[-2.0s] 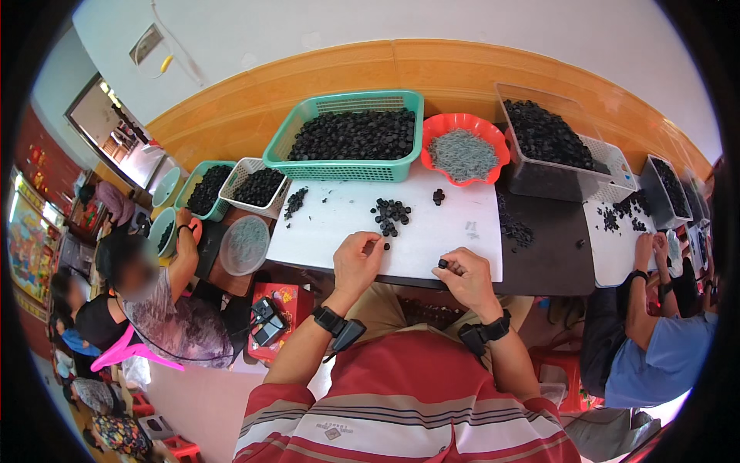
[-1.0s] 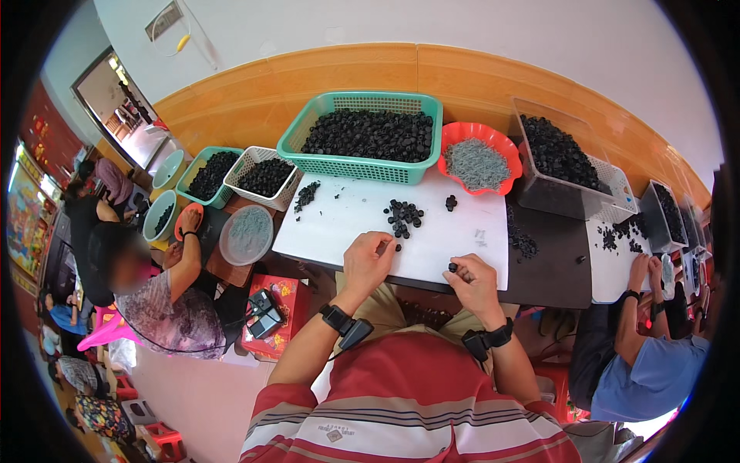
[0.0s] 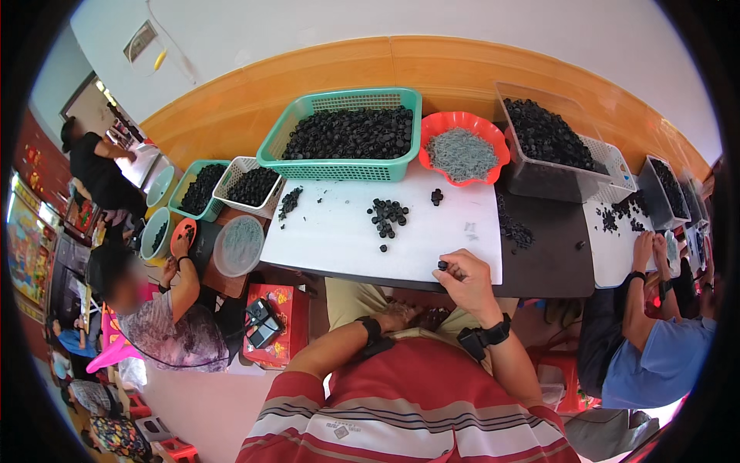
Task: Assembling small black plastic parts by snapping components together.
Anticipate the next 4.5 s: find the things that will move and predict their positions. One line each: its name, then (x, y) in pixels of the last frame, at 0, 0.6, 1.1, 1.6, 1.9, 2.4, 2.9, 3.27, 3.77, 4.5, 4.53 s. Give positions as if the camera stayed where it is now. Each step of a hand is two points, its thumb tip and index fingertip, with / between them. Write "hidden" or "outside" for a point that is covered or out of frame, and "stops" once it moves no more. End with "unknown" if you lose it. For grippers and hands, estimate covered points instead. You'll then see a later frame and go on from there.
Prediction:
left hand: (412, 324)/(426, 306) (412, 330)/(411, 310) (411, 340)/(414, 310) (410, 333)/(416, 307) (418, 313)/(423, 304) (414, 320)/(426, 305) (410, 309)/(414, 298) (402, 302)/(402, 295) (390, 300)/(390, 293) stops

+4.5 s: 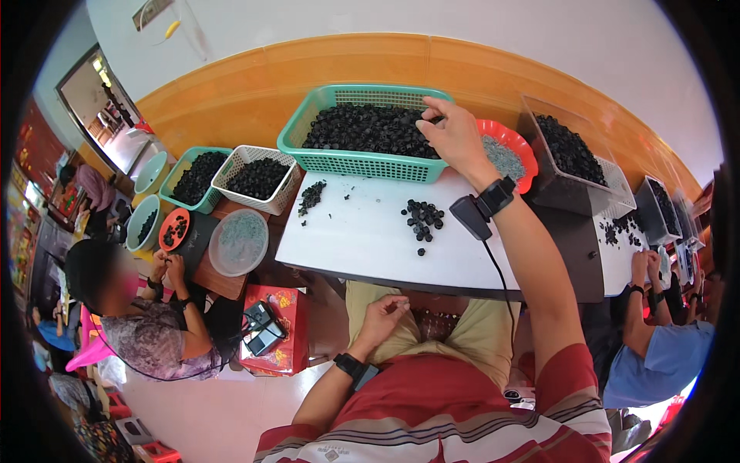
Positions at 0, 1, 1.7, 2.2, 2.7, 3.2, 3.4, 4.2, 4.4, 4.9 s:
small black plastic wheel part: hidden hidden hidden hidden (480, 217) (465, 295) (469, 303) stops
left hand: (406, 306)/(407, 299) (404, 311)/(404, 305) (406, 314)/(405, 308) (405, 314)/(404, 310) (402, 315)/(402, 307) (452, 298)/(456, 288) (457, 304)/(462, 299) (463, 309)/(467, 301) stops
right hand: (422, 126)/(425, 108) (490, 210)/(488, 202) (471, 213)/(472, 208) (469, 210)/(470, 207) (485, 222)/(479, 212) (469, 301)/(471, 286) (470, 310)/(474, 296) (508, 236)/(506, 227) stops

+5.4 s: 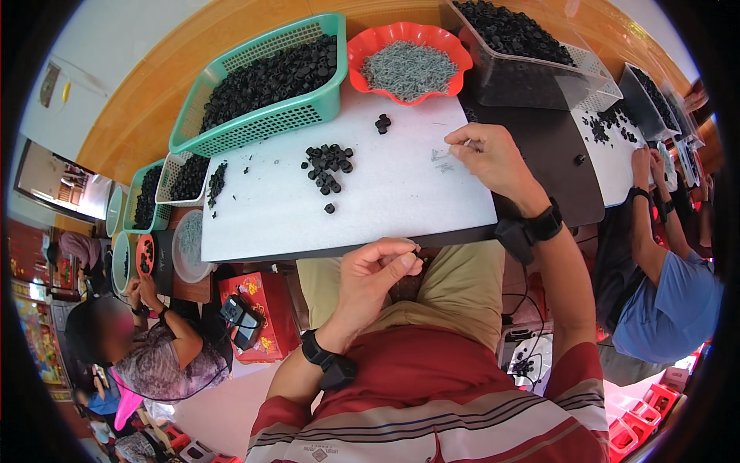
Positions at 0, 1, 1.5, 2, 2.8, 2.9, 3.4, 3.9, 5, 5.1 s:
small black plastic wheel part: (416, 251) (407, 237) (410, 235) (416, 244) (420, 247) (420, 246) (421, 241) (413, 233) stops
left hand: (407, 260)/(412, 247) (401, 243)/(404, 230) (408, 245)/(399, 226) (416, 255)/(401, 232) (413, 254)/(404, 236) (413, 254)/(404, 236) (408, 241)/(408, 224) (397, 231)/(411, 218) (398, 234)/(403, 219) (400, 234)/(405, 221)
right hand: (454, 151)/(451, 145) (472, 181)/(456, 172) (425, 229)/(419, 218) (426, 240)/(420, 233) (433, 255)/(413, 236) (432, 257)/(412, 235) (423, 254)/(409, 231) (418, 243)/(418, 230) (416, 241)/(419, 222) (418, 239)/(420, 222)

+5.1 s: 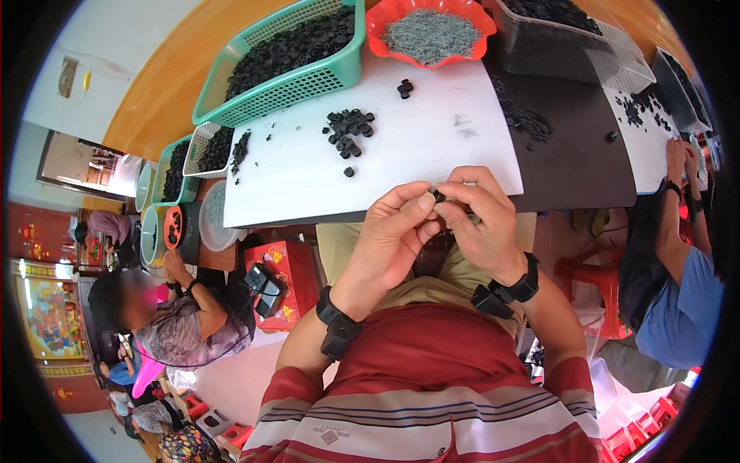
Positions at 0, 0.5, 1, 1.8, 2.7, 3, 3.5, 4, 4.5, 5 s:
small black plastic wheel part: (437, 196) (438, 195) (448, 183) (452, 178) (456, 178) (455, 177) (454, 176) (455, 176) (455, 176) (438, 184)
round black plastic cap: (346, 154) (346, 154) (346, 154) hidden (347, 147) (347, 146) (348, 149) (366, 163) (381, 170) (400, 182)
left hand: (420, 199)/(426, 186) (422, 195)/(426, 185) (381, 181)/(378, 171) (349, 148)/(353, 137) (346, 158)/(346, 143) (348, 158)/(347, 140) (349, 159)/(348, 142) (363, 173)/(362, 152) (373, 179)/(376, 157) (383, 188)/(393, 168)
right hand: (439, 206)/(441, 187) (438, 203)/(440, 185) (444, 195)/(450, 176) (447, 189)/(454, 171) (450, 190)/(456, 170) unknown

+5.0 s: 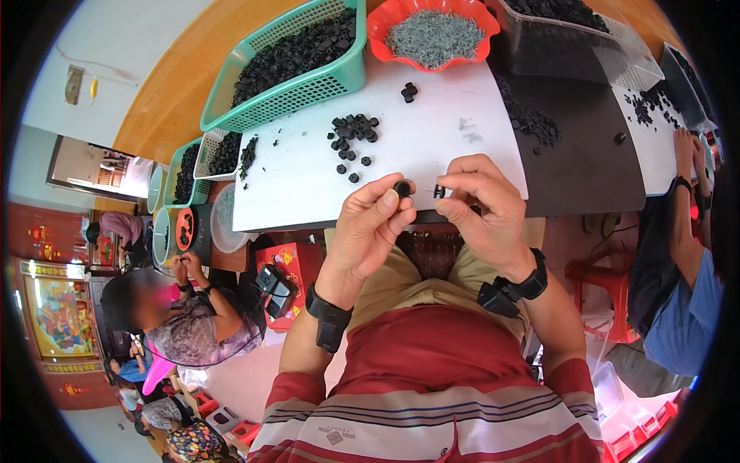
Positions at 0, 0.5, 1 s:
small black plastic wheel part: (439, 191) (426, 198) (427, 200)
round black plastic cap: (402, 189) (411, 194) (418, 198)
left hand: (386, 194)/(397, 174) (393, 198)/(406, 178) (402, 201)/(413, 183)
right hand: (437, 203)/(441, 182) (426, 207)/(430, 190) (427, 211)/(431, 194)

